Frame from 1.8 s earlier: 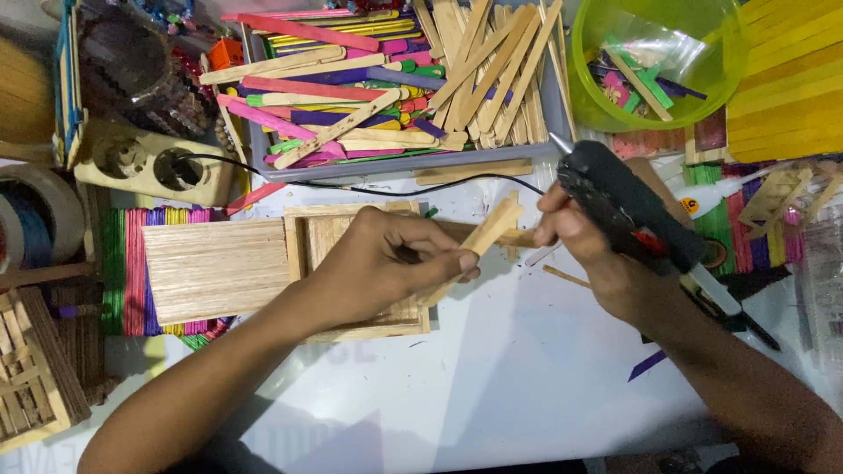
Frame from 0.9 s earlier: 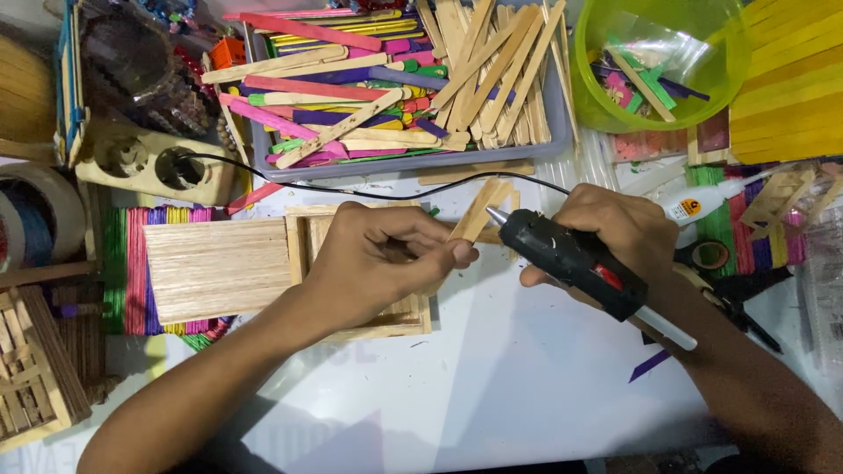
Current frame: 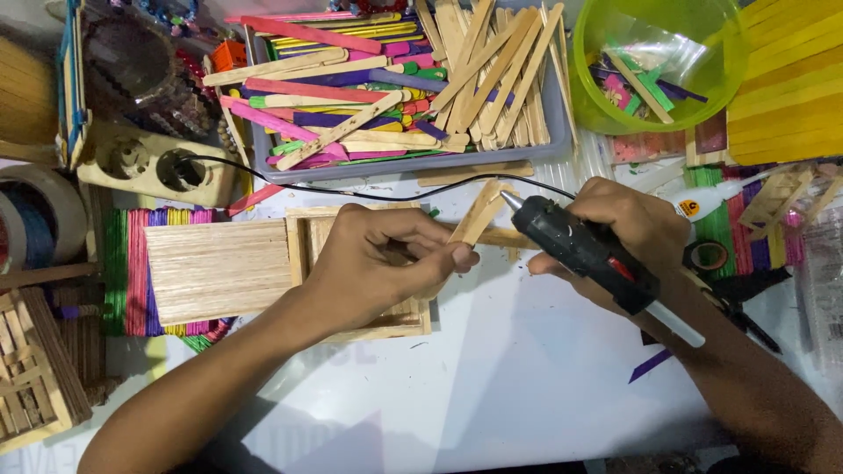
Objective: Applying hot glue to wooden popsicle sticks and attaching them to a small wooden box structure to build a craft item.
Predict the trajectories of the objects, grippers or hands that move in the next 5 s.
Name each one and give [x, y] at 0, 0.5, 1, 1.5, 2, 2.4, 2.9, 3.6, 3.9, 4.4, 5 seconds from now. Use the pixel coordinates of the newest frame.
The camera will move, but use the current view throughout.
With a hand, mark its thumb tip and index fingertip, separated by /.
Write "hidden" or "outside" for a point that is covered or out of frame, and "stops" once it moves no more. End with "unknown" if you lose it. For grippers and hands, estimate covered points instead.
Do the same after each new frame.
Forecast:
black hot glue gun: [585, 253] [574, 257] [559, 265] [561, 262] [549, 268] [557, 262] [557, 259] [574, 253] stops
joined plain wooden popsicle sticks: [468, 233] [471, 239] [466, 242] [461, 237] [459, 240] [455, 237] [455, 240] [473, 256] [471, 260] stops
left hand: [464, 258]/[469, 252] [474, 265]/[477, 253] [473, 267]/[481, 239] [465, 249]/[476, 254] [469, 258]/[480, 242] [464, 251]/[480, 235] [465, 245]/[478, 251] [475, 264]/[481, 265] [478, 268]/[479, 274] [479, 265]/[471, 282] [479, 265]/[473, 282]
right hand: [527, 270]/[566, 220] [518, 274]/[552, 219] [504, 276]/[537, 230] [508, 265]/[539, 229] [498, 266]/[529, 233] [506, 260]/[541, 222] [507, 257]/[541, 221] [508, 242]/[532, 223] stops

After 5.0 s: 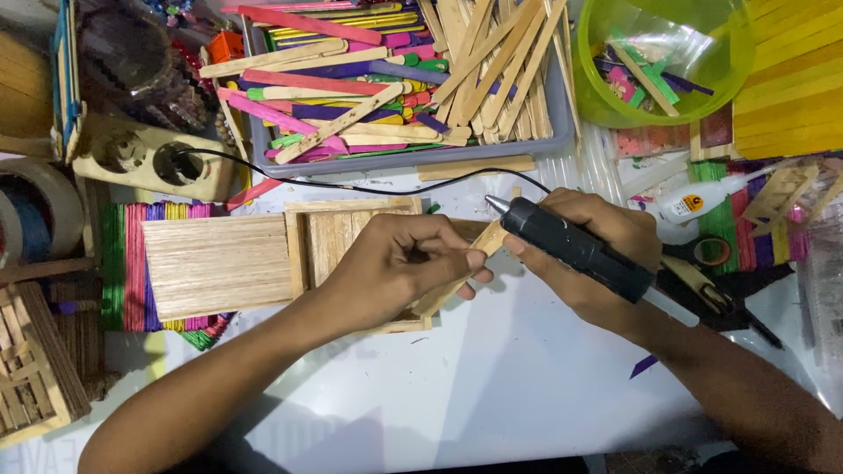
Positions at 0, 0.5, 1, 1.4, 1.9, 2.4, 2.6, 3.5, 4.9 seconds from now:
black hot glue gun: [576, 248] [583, 240] [584, 241] [555, 256] [560, 257] [561, 258] [569, 255] [549, 257] [555, 254]
joined plain wooden popsicle sticks: [472, 258] [472, 251] [469, 241] [452, 232] stops
left hand: [482, 261]/[476, 279] [481, 264]/[488, 253] [473, 246]/[479, 245] [462, 232]/[465, 238] stops
right hand: [506, 240]/[532, 224] [514, 238]/[544, 206] [527, 236]/[539, 209] [499, 266]/[534, 230] [503, 266]/[548, 232] [508, 266]/[551, 232] [512, 265]/[558, 227] [507, 253]/[540, 220] [531, 242]/[545, 214]

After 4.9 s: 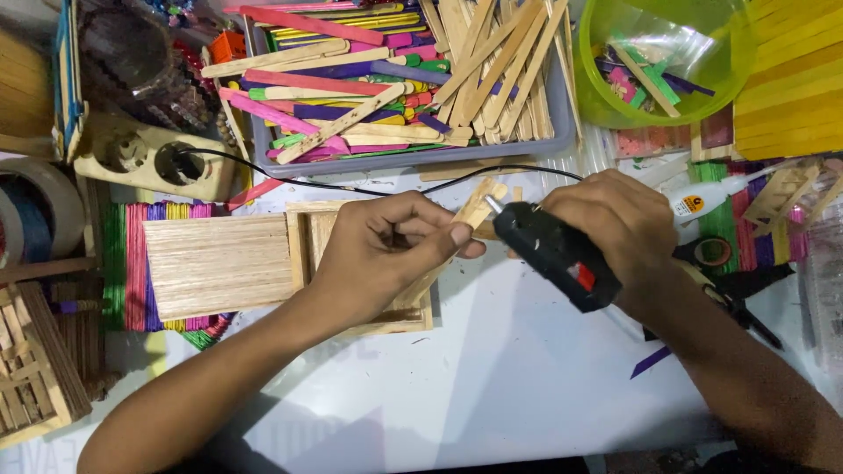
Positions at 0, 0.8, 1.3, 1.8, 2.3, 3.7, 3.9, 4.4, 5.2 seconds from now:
black hot glue gun: [556, 254] [550, 258] [557, 256] [556, 256] [550, 258] [552, 259] [557, 253] [544, 264] [542, 272]
right hand: [532, 242]/[547, 213] [524, 241]/[540, 219] [539, 227]/[543, 215] [536, 236]/[545, 217] [536, 240]/[539, 220] [539, 245]/[541, 223] [543, 227]/[545, 210] [533, 233]/[535, 221] [532, 231]/[534, 226]

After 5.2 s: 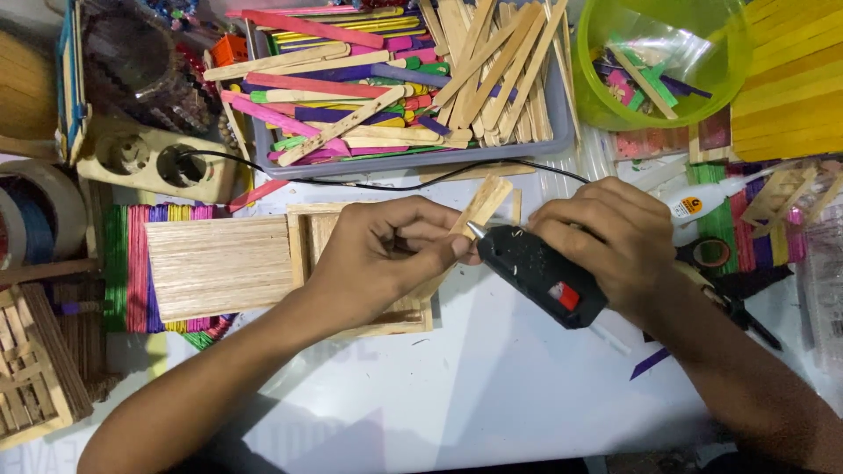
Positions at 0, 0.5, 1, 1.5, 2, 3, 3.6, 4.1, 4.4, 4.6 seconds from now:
black hot glue gun: [541, 273] [561, 258] [559, 258] [562, 254] [573, 248] [548, 259] [560, 245] [562, 242] [556, 250] [565, 242]
joined plain wooden popsicle sticks: [461, 233] [460, 235] [463, 231] [463, 233] [466, 233] [469, 214] [474, 204] [483, 199] stops
left hand: [467, 247]/[477, 237] [465, 252]/[480, 233] [465, 249]/[479, 233] [466, 250]/[480, 234] [466, 249]/[480, 235] [464, 247]/[475, 239] [463, 254]/[485, 206] [470, 255]/[488, 219] [464, 244]/[485, 206] [467, 245]/[484, 205]
right hand: [531, 232]/[534, 227] [551, 218]/[553, 211] [544, 214]/[550, 208] [552, 217]/[554, 208] [544, 224]/[569, 201] [532, 236]/[536, 217] [547, 211]/[545, 195] [551, 205]/[549, 192] [539, 233]/[541, 207] [543, 262]/[551, 204]

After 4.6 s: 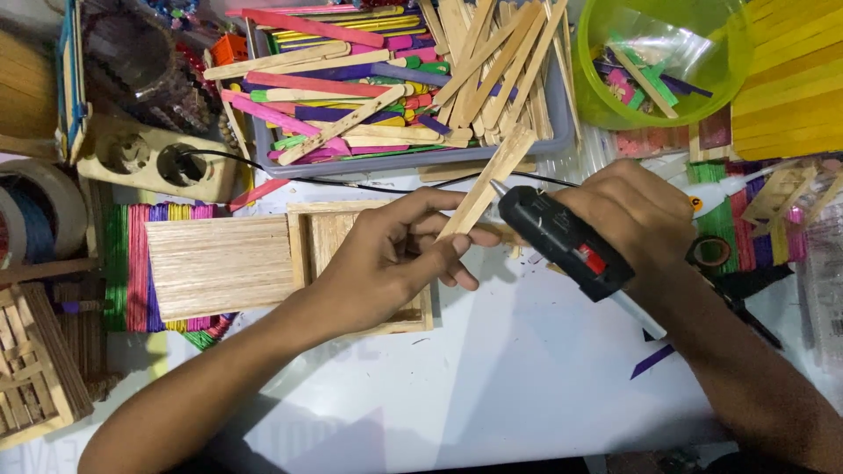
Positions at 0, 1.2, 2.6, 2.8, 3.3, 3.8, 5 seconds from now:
black hot glue gun: [565, 241] [557, 258] [569, 252] [549, 269] [583, 241] [564, 251] [541, 275]
joined plain wooden popsicle sticks: [483, 195] [484, 192] [494, 184] [492, 185] [498, 190] [497, 192] [505, 186]
left hand: [467, 244]/[485, 204] [465, 245]/[476, 234] [472, 256]/[485, 242] [474, 257]/[484, 248] [473, 258]/[486, 255] [471, 260]/[485, 256] [471, 259]/[487, 250]
right hand: [544, 261]/[551, 203] [525, 250]/[543, 218] [551, 234]/[556, 208] [535, 254]/[536, 230] [554, 228]/[574, 197] [548, 207]/[560, 201] [529, 236]/[531, 226]

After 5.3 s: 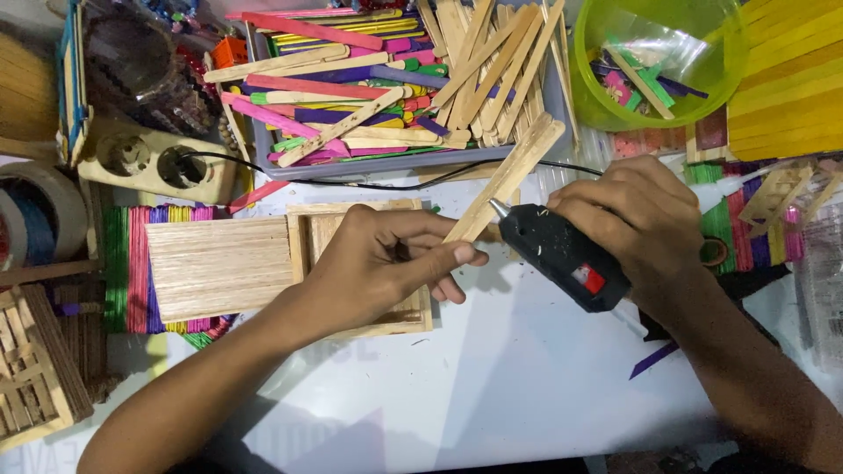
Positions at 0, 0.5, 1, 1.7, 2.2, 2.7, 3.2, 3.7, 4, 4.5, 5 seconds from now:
black hot glue gun: [562, 255] [565, 252] [550, 266] [586, 235] [600, 228] [560, 259] [562, 252] [551, 266] [561, 257] [554, 265] [545, 275]
left hand: [466, 256]/[484, 245] [471, 263]/[484, 242] [466, 258]/[480, 241] [465, 262]/[481, 245] [465, 262]/[480, 248] [465, 261]/[480, 241] [465, 258]/[483, 232] stops
right hand: [552, 206]/[555, 202] [548, 209]/[558, 200] [533, 226]/[541, 211] [568, 224]/[586, 189] [587, 203]/[600, 180] [541, 216]/[556, 206] [541, 214]/[562, 199] [532, 226]/[545, 209] [554, 217]/[554, 201] [535, 227]/[547, 208] [544, 230]/[538, 217]

